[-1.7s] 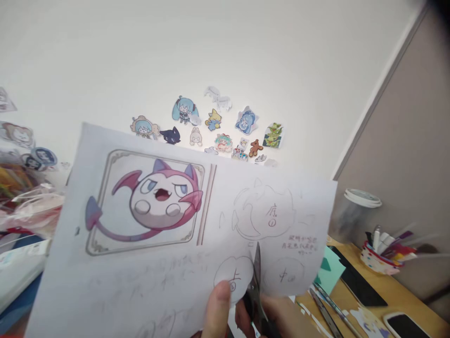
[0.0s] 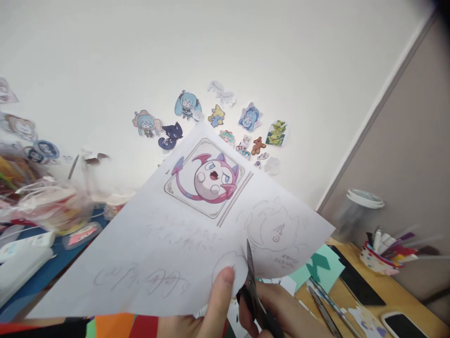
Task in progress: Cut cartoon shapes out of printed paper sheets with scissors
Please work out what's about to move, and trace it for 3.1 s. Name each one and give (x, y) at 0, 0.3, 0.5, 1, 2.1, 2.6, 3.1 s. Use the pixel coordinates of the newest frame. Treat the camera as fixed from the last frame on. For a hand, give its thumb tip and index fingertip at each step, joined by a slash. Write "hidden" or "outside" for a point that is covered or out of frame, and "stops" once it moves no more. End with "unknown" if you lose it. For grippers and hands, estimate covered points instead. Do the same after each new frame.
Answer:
white paper sheet with pink cartoon print: hidden hidden hidden (227, 218) (239, 225) (245, 226) (247, 226)
black-handled scissors: (252, 289) (251, 289) (251, 290) (248, 292) (248, 290) (246, 295) (246, 297)
right hand: outside/(257, 327) outside/(259, 331) outside/(260, 331) outside/(255, 335) outside/(252, 330) (238, 337)/(247, 337) outside/(257, 336)

